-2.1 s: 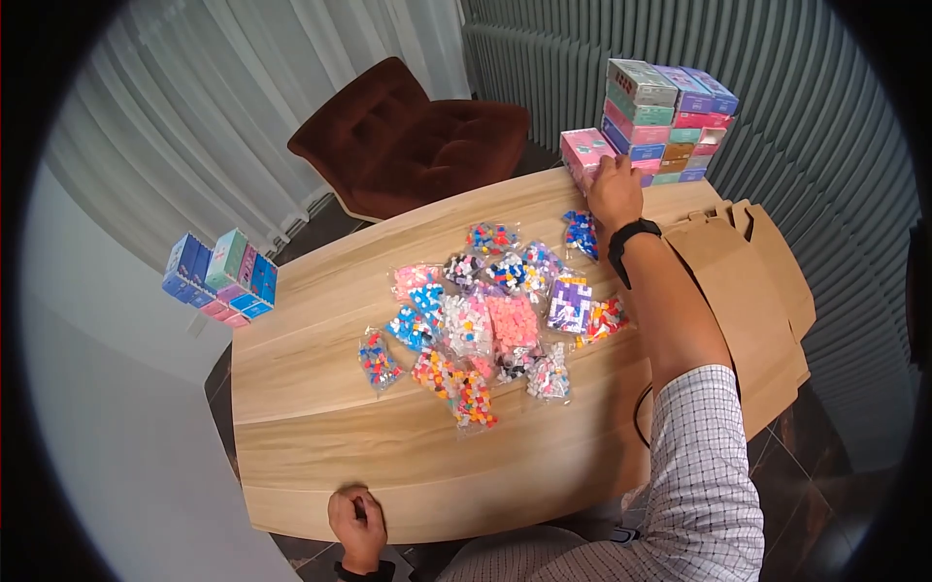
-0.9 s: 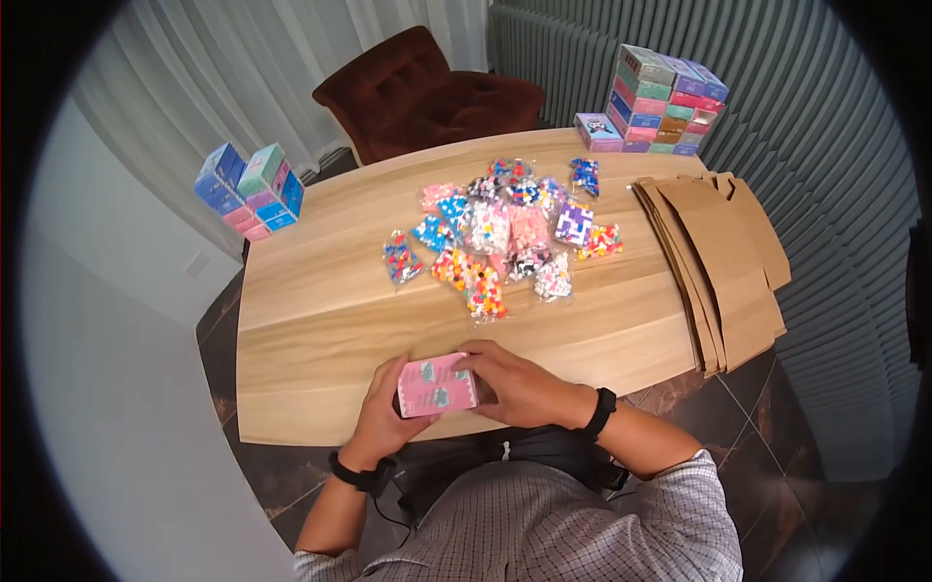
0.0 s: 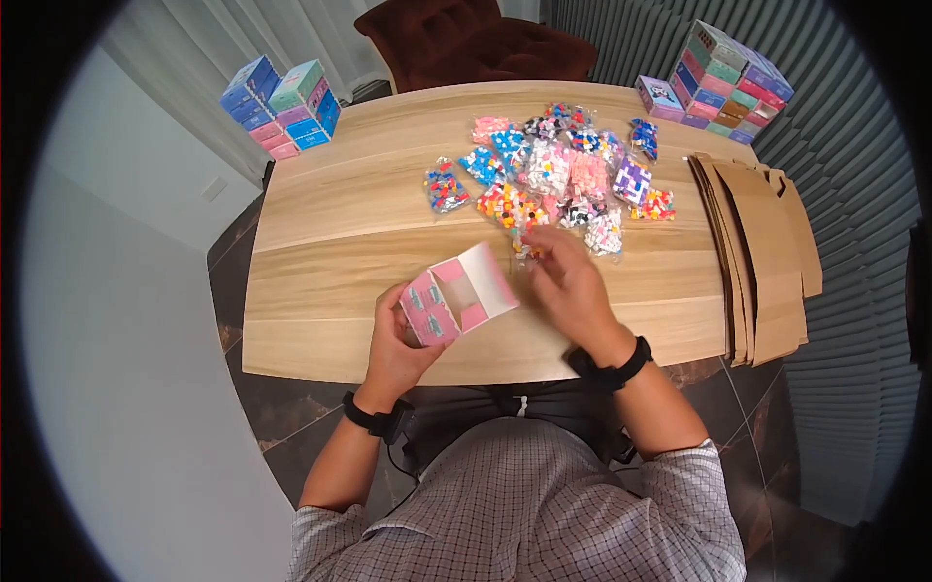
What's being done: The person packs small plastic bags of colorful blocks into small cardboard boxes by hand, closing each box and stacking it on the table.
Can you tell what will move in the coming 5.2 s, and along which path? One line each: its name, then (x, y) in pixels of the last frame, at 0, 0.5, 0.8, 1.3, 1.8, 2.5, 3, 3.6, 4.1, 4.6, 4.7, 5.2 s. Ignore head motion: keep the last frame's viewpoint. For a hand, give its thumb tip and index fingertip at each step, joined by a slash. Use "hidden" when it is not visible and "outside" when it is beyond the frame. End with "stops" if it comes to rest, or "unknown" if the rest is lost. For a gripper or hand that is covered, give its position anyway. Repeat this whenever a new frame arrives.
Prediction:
bag of orange, red and yellow blocks: (530, 233) (529, 237) (535, 248) (550, 259) (521, 290) (490, 293) hidden hidden hidden hidden hidden hidden
right hand: (531, 270)/(528, 238) (526, 263)/(541, 205) (540, 281)/(547, 233) (564, 279)/(567, 251) (544, 305)/(541, 277) (505, 296)/(514, 282) (478, 312)/(477, 289) (494, 315)/(487, 280) (481, 323)/(479, 282) (478, 336)/(475, 293) (479, 335)/(474, 294) (487, 329)/(483, 292)

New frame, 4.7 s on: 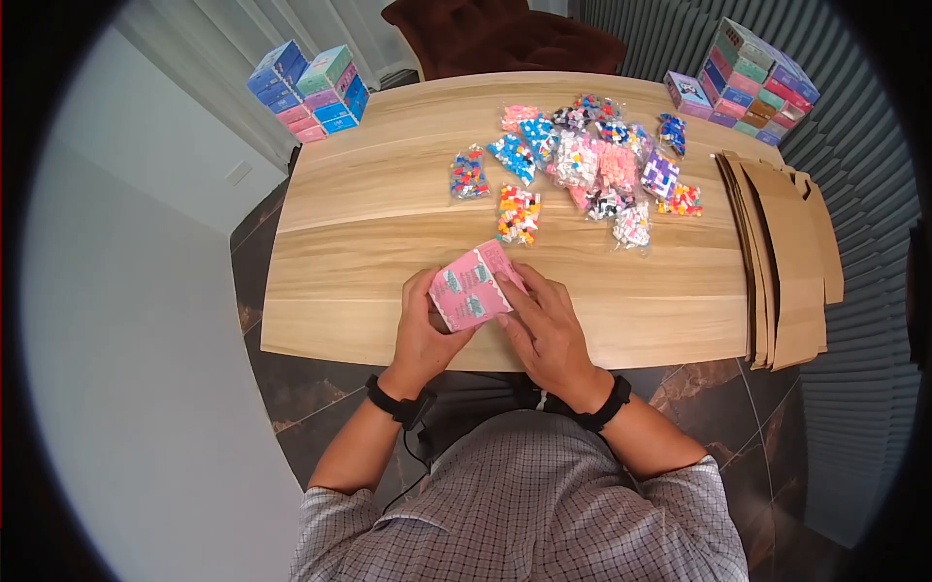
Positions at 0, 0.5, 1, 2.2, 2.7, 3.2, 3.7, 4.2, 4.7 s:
pink cardboard box: (475, 287) (476, 287) (478, 286) (320, 56) (328, 49) (309, 63) (306, 66) (310, 60) (315, 61)
left hand: (473, 321)/(437, 267) (475, 325)/(442, 265) (474, 324)/(440, 265) (329, 65)/(295, 68) (331, 58)/(313, 49) (361, 53)/(349, 50) (362, 55)/(349, 53) (368, 54)/(367, 35) (449, 249)/(454, 226)
right hand: (502, 320)/(500, 277) (511, 315)/(509, 277) (518, 319)/(524, 270) (564, 328)/(554, 304) (564, 330)/(552, 314) (563, 313)/(555, 303) (564, 315)/(553, 304) (564, 327)/(554, 316) (565, 334)/(560, 322)

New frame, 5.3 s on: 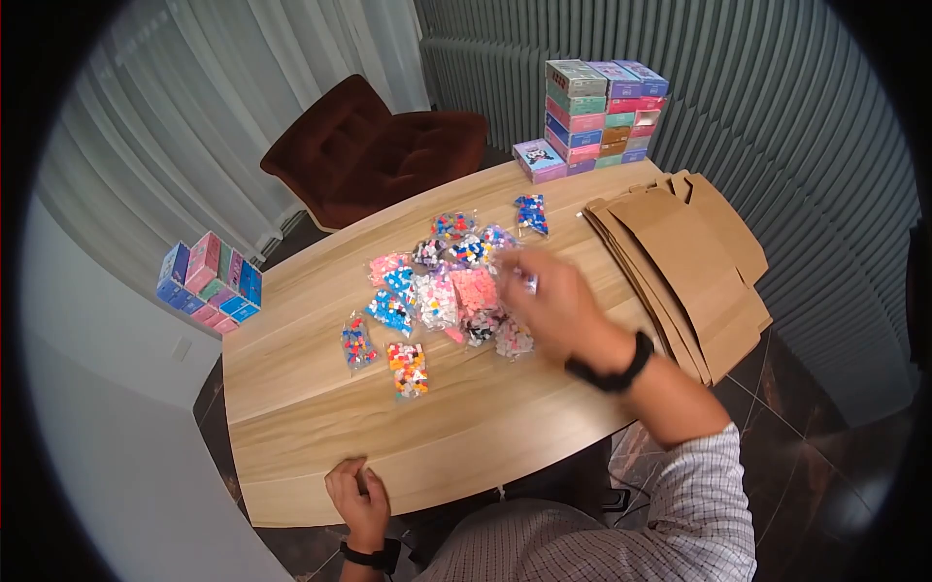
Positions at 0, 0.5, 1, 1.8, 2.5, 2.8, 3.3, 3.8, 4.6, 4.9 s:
purple and blue cartoon box: (539, 160) (536, 156) (529, 156) (395, 369) (405, 463) (406, 459) (396, 452) (400, 451) stops
bag of white and pink blocks: (514, 338) (514, 338) (514, 338) (514, 338) (514, 338) (514, 338) (508, 349) (529, 354) (436, 443) (416, 448)
left hand: (368, 476)/(362, 464) (364, 475)/(362, 463) (364, 475)/(362, 465) (398, 483)/(345, 450) (417, 492)/(378, 452) (416, 488)/(374, 448) (408, 479)/(364, 446) stops
right hand: (507, 283)/(499, 261) (539, 178)/(542, 161) (524, 173)/(542, 162) (429, 400)/(418, 361) (459, 457)/(440, 435) (480, 396)/(473, 370) (522, 371)/(509, 349) (544, 361)/(534, 343) (456, 442)/(443, 428) (426, 449)/(415, 430)

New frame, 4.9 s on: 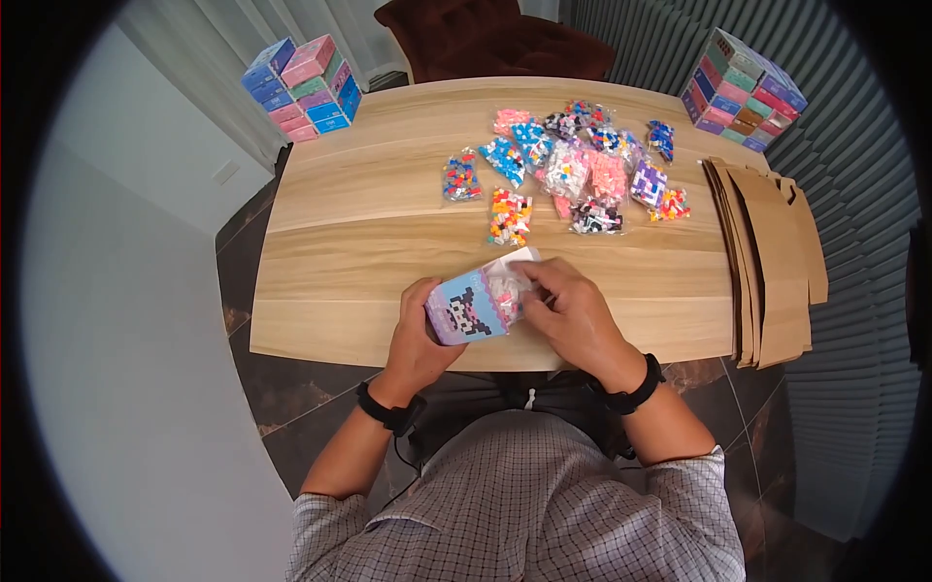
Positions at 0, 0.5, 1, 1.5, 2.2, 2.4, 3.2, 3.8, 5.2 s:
purple and blue cartoon box: (467, 307) (468, 305) (471, 304) (470, 301) (478, 301) (476, 300) (480, 301) (478, 301) (297, 45)
left hand: (465, 338)/(437, 280) (464, 336)/(437, 279) (467, 332)/(435, 280) (468, 333)/(436, 280) (471, 342)/(441, 279) (470, 340)/(440, 279) (471, 344)/(445, 279) (473, 343)/(448, 280) (313, 49)/(280, 50)
right hand: (525, 294)/(520, 270) (515, 301)/(508, 281) (524, 308)/(517, 281) (505, 328)/(503, 286) (511, 324)/(523, 279) (515, 326)/(522, 283) (530, 318)/(526, 291) (525, 326)/(521, 294) (564, 325)/(557, 316)

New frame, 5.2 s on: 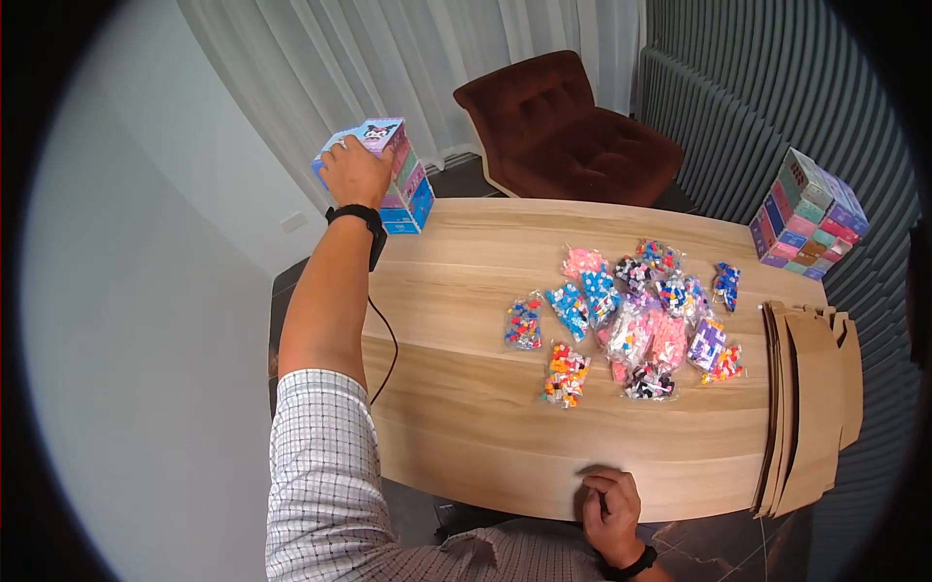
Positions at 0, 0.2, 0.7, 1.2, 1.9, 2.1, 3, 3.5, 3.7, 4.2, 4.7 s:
gray cardboard box: (808, 176) (808, 176) (808, 176) (808, 176) (808, 176) (808, 176) (799, 173) (696, 193) (568, 357) (534, 350) (550, 359)
left hand: (387, 151)/(352, 145) (381, 151)/(349, 147) (422, 161)/(411, 164) (495, 299)/(502, 307) (485, 317)/(493, 346) (479, 321)/(489, 350) (485, 336)/(504, 367) (496, 345)/(524, 349) (503, 344)/(537, 321) (498, 341)/(515, 303) (514, 336)/(529, 312)
right hand: (595, 490)/(590, 484) (592, 492)/(587, 486) (596, 490)/(593, 485) (596, 490)/(592, 483) (764, 319)/(782, 287) (798, 243)/(818, 217) (799, 196)/(815, 189) (721, 251)/(740, 229) (605, 402)/(614, 360) (558, 393)/(579, 345) (570, 402)/(600, 342)

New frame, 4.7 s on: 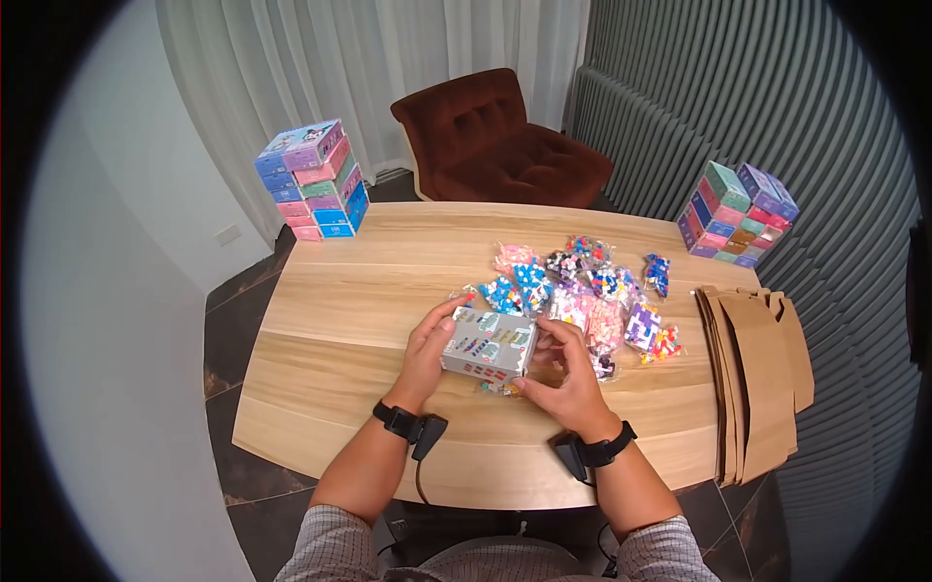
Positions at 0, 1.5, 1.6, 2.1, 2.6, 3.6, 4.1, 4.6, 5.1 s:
gray cardboard box: (489, 345) (447, 324) (445, 323) (461, 327) (466, 325) (487, 335) (497, 340) stops
bag of orange, yellow and white blocks: (499, 386) (501, 379) (510, 375) (552, 331) (533, 338) hidden hidden hidden hidden
left hand: (451, 323)/(466, 301) (410, 307)/(426, 286) (409, 306)/(423, 286) (425, 310)/(430, 289) (429, 311)/(432, 289) unknown
right hand: (514, 384)/(538, 321) (514, 391)/(509, 359) (526, 384)/(523, 357) (580, 338)/(582, 321) (562, 347)/(564, 349) (565, 343)/(569, 314) (545, 351)/(550, 321) (547, 350)/(549, 325) (540, 355)/(538, 329)

